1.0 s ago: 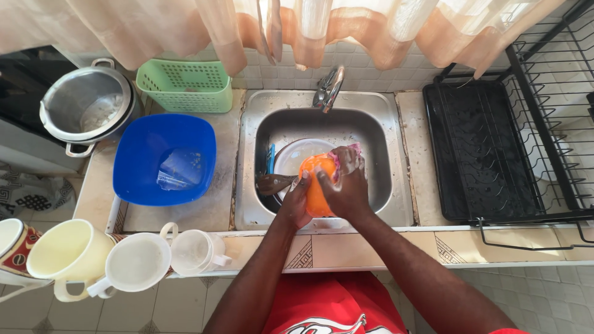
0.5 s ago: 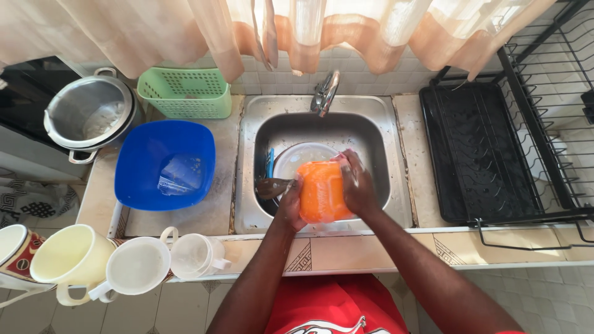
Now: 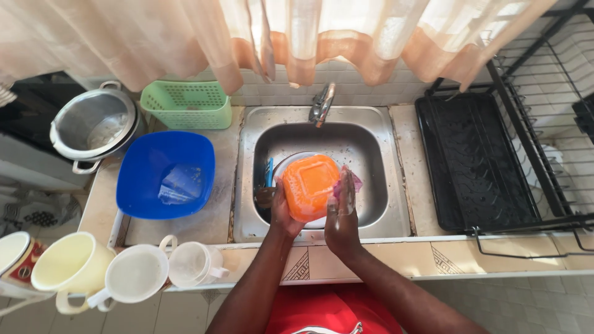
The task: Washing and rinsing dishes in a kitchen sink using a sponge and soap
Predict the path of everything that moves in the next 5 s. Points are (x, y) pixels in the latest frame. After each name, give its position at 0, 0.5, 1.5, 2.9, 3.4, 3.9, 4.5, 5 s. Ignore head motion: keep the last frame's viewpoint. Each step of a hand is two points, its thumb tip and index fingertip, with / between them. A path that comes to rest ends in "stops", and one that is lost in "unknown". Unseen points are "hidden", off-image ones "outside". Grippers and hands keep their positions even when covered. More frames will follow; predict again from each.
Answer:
orange plastic bowl: (310, 186) (313, 183) (323, 206) (323, 193) (297, 188) (284, 187) (257, 207) (256, 222)
pink dish sponge: (346, 186) (306, 183) (314, 173) (340, 165) (329, 196) hidden hidden (230, 179)
left hand: (277, 174)/(306, 165) (288, 177)/(309, 176) (323, 192)/(325, 204) (297, 181)/(304, 182) (266, 189)/(282, 178) (265, 200)/(273, 211) (284, 221)/(273, 241) (278, 230)/(274, 247)
right hand: (333, 199)/(341, 173) (300, 207)/(291, 191) (313, 179)/(313, 177) (339, 166)/(331, 167) (326, 189)/(318, 182) (288, 190)/(282, 191) (289, 181)/(280, 188) (201, 166)/(219, 178)

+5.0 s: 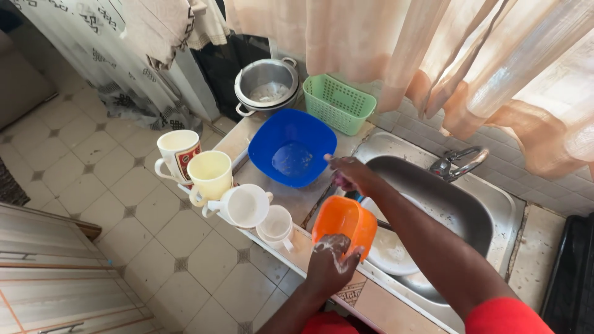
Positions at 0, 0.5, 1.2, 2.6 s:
orange plastic bowl: (344, 227) (349, 225) (370, 237) (309, 161)
blue plastic bowl: (292, 148) (305, 146) (413, 177) (460, 232)
pink dish sponge: (340, 180) (342, 178) (443, 227) hidden
left hand: (360, 247)/(347, 258) (355, 250)/(351, 254) (363, 264)/(365, 267) (334, 194)/(319, 174)
right hand: (325, 156)/(332, 174) (333, 171)/(336, 172) (436, 211)/(435, 211) (488, 279)/(512, 262)

